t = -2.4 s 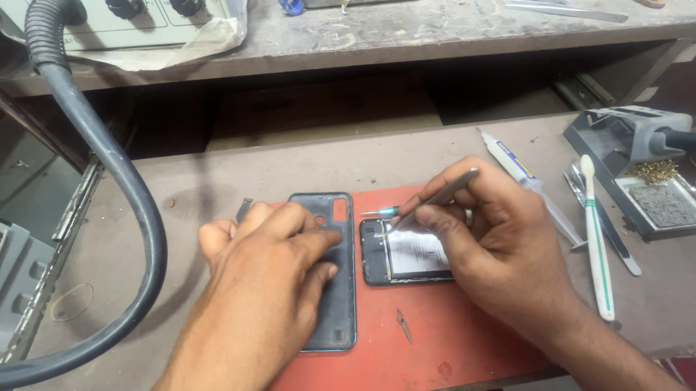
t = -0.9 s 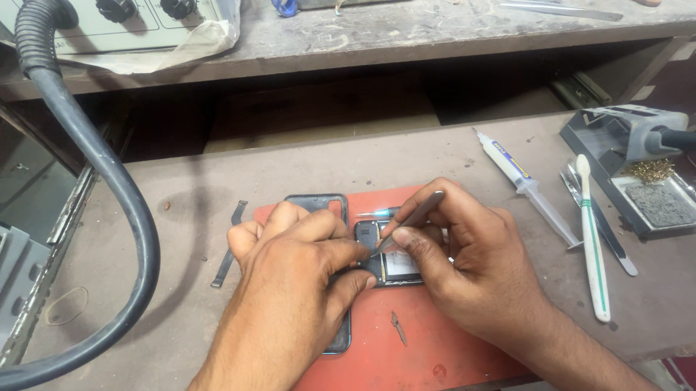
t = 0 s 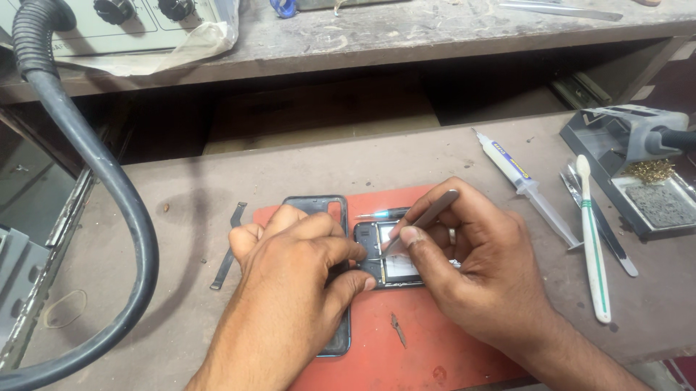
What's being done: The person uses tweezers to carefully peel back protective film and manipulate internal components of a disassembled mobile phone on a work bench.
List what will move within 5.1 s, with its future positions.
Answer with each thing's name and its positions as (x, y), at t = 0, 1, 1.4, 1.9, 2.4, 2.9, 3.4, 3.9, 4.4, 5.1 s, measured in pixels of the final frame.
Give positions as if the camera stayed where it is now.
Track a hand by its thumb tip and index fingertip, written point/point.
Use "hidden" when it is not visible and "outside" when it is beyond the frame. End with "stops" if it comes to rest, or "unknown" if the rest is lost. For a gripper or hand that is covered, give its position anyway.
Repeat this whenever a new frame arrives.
curved metal tweezers: (419, 223) (419, 222) (418, 221) (410, 224) (416, 219) (425, 215) (343, 257) (341, 255) (351, 258) (430, 236)
left hand: (369, 290)/(361, 265) (369, 288)/(360, 267) (369, 284)/(354, 268) (365, 286)/(357, 255) (368, 287)/(358, 253) (353, 264)/(350, 242) (280, 268)/(294, 260) (293, 282)/(302, 275) (293, 285)/(302, 278) (359, 272)/(367, 260)
right hand: (408, 233)/(411, 230) (406, 233)/(412, 230) (407, 232)/(410, 228) (401, 235)/(403, 231) (408, 233)/(408, 223) (414, 228)/(413, 218) (343, 267)/(337, 263) (339, 266)/(339, 265) (348, 269)/(345, 267) (421, 245)/(424, 237)

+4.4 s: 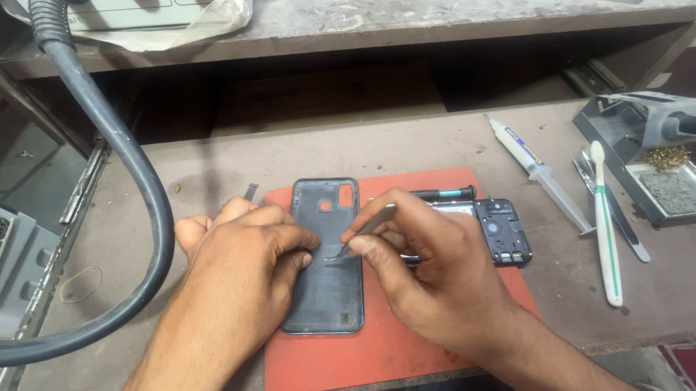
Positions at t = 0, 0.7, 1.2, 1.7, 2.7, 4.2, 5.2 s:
curved metal tweezers: (363, 231) (444, 213) (452, 221) (441, 234) (453, 229) (450, 228) (459, 223)
left hand: (303, 260)/(312, 254) (370, 248)/(378, 236) (379, 250)/(384, 248) (364, 261)/(373, 256) (371, 256)/(377, 248) (375, 248)/(379, 246) (379, 247)/(383, 248)
right hand: (360, 242)/(357, 240) (434, 221)/(437, 214) (444, 231)/(446, 222) (430, 245)/(428, 235) (442, 240)/(442, 227) (441, 236)/(444, 227) (446, 232)/(451, 220)

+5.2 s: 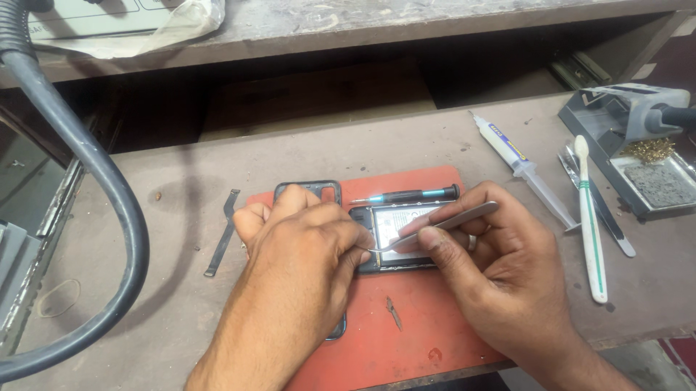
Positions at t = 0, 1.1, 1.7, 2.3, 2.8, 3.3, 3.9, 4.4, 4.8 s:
curved metal tweezers: (440, 227) (452, 209) (406, 183) (400, 186) (397, 187) (418, 189) (420, 187) (417, 185) (415, 161)
left hand: (362, 254)/(366, 255) (365, 267)/(369, 217) (370, 257)/(353, 211) (367, 258)/(351, 211) (367, 258)/(351, 220) (365, 260)/(352, 221) (366, 258)/(345, 206) (363, 223)/(358, 184) (362, 185)/(370, 183)
right hand: (428, 237)/(433, 224) (436, 221)/(441, 207) (397, 187)/(406, 188) (391, 193)/(397, 195) (389, 195)/(397, 197) (410, 191)/(415, 191) (411, 190)/(417, 188) (406, 187)/(415, 177) (424, 160)/(419, 151)

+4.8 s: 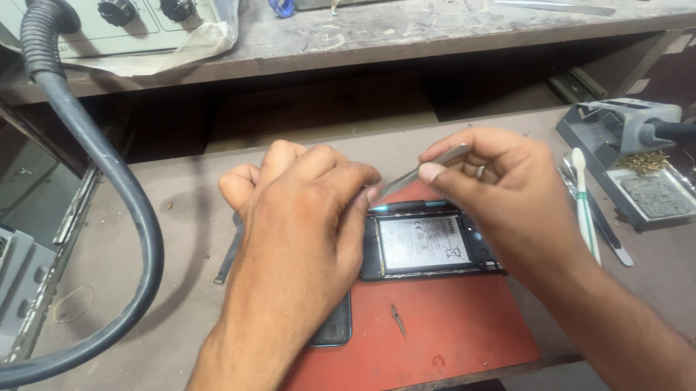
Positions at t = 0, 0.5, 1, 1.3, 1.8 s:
curved metal tweezers: (419, 172) (408, 183) stops
black and teal precision screwdriver: (407, 206) (407, 206) (407, 206) (431, 173) (473, 149)
left hand: (369, 194)/(376, 192) (365, 219)/(370, 193) (343, 225)/(365, 193) (367, 231)/(384, 201) (368, 266)/(360, 226)
right hand: (428, 171)/(422, 162) (428, 186)/(422, 177) (434, 203)/(421, 203) (469, 176)/(466, 176) (492, 114)/(485, 131)

